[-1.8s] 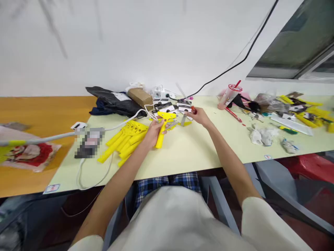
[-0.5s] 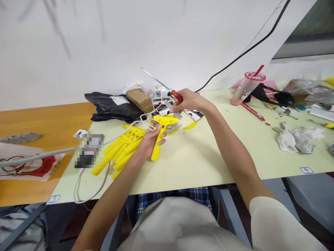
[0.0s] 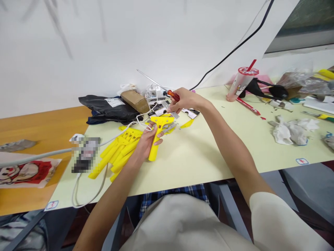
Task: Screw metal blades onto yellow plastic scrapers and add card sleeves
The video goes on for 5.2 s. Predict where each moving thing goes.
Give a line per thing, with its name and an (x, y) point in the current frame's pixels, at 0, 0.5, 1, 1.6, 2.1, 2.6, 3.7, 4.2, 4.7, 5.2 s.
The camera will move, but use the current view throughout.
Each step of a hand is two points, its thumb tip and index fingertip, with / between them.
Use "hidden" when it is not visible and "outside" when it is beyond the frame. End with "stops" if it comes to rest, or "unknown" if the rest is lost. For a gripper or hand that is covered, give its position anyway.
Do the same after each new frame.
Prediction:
red-handled screwdriver: (162, 88) (162, 89) (160, 91) (162, 91) (161, 91) (159, 97) (156, 99) (157, 101) (158, 99) (182, 86)
right hand: (167, 114)/(176, 104) (167, 115)/(177, 104) (167, 116)/(176, 105) (167, 115)/(176, 104) (167, 115)/(176, 105) (166, 120)/(173, 109) (169, 118)/(170, 113) (170, 120)/(170, 113) (162, 113)/(173, 110) (179, 85)/(190, 72)

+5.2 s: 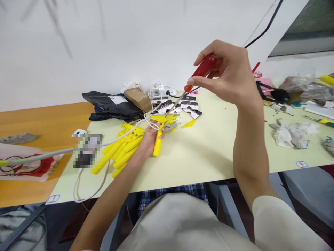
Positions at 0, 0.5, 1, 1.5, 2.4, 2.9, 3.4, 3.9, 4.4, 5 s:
red-handled screwdriver: (190, 85) (185, 91) (183, 91) (179, 97) (178, 101) (178, 101) (178, 101) (177, 98) (177, 101) (175, 101)
right hand: (188, 83)/(198, 71) (182, 91)/(186, 76) (181, 92)/(185, 78) (178, 104)/(180, 90) (184, 110)/(180, 98) (185, 111)/(178, 96) (183, 109)/(181, 97) (177, 97)/(177, 86) (172, 103)/(169, 87) (168, 100)/(170, 82)

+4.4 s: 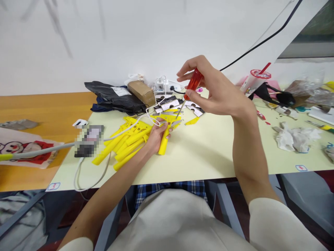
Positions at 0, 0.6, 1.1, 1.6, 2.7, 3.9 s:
red-handled screwdriver: (188, 95) (185, 95) (182, 94) (181, 94) (180, 93) (178, 97)
right hand: (183, 97)/(181, 79) (179, 93)/(182, 75) (179, 97)/(175, 73) (178, 93)/(179, 72) (179, 95)/(180, 64) (177, 99)/(172, 77)

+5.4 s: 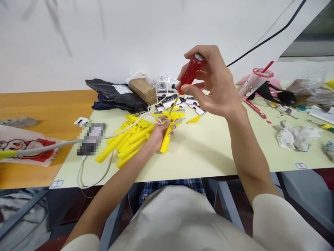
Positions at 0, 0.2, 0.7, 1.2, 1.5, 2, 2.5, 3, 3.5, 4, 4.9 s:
red-handled screwdriver: (183, 87) (182, 88) (180, 92) (179, 95) (181, 95) stops
right hand: (182, 90)/(186, 60) (180, 91)/(185, 61) (180, 97)/(175, 71) (182, 96)/(170, 75) (181, 95)/(172, 72) (183, 96)/(169, 70) (180, 97)/(172, 72) (182, 99)/(173, 74) (180, 100)/(176, 74) (176, 101)/(176, 79) (179, 96)/(183, 85)

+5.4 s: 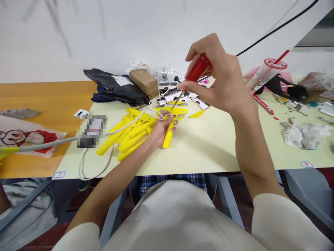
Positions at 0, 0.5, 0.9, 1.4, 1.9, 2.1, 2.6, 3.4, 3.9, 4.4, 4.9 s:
red-handled screwdriver: (187, 86) (182, 89) (205, 60) (186, 92) (185, 98) (186, 97) (196, 94) (201, 88) (204, 87) (230, 89) (263, 179)
yellow plastic scraper: (171, 126) (171, 127) (171, 126) (173, 127) (171, 126) (172, 126) (180, 122) (177, 114) (179, 114) (187, 119) (219, 125)
left hand: (174, 117)/(168, 114) (176, 118)/(170, 115) (175, 117)/(170, 113) (175, 119)/(171, 113) (174, 120)/(170, 115) (175, 119)/(172, 113) (182, 123)/(183, 116) (173, 115)/(182, 119) (173, 115)/(183, 120) (187, 126)/(187, 118) (220, 126)/(221, 117)
right hand: (181, 89)/(186, 68) (179, 95)/(177, 75) (197, 56)/(214, 6) (177, 101)/(191, 99) (179, 106)/(193, 102) (179, 107)/(193, 103) (188, 106)/(204, 100) (189, 98)/(190, 96) (192, 99)/(193, 98) (222, 94)/(217, 95) (240, 164)/(232, 159)

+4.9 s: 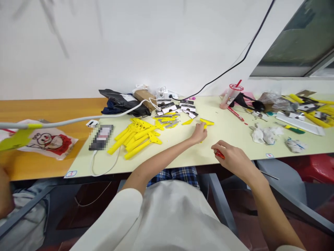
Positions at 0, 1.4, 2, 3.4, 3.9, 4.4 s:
red-handled screwdriver: (232, 160) (195, 143) (202, 132) stops
yellow plastic scraper: (204, 128) (209, 123) stops
yellow plastic scraper: hidden (154, 125) (176, 128) (173, 131) stops
small yellow plastic clamp plate: (187, 122) (187, 122) (187, 122) (175, 119) stops
left hand: (205, 129)/(206, 123) (155, 127)/(154, 124) (180, 126)/(178, 121) (177, 123)/(177, 121) stops
right hand: (218, 152)/(213, 150) (184, 153)/(182, 147) (189, 126)/(187, 122) (180, 119)/(180, 119) (180, 119)/(179, 119) (182, 115)/(179, 118)

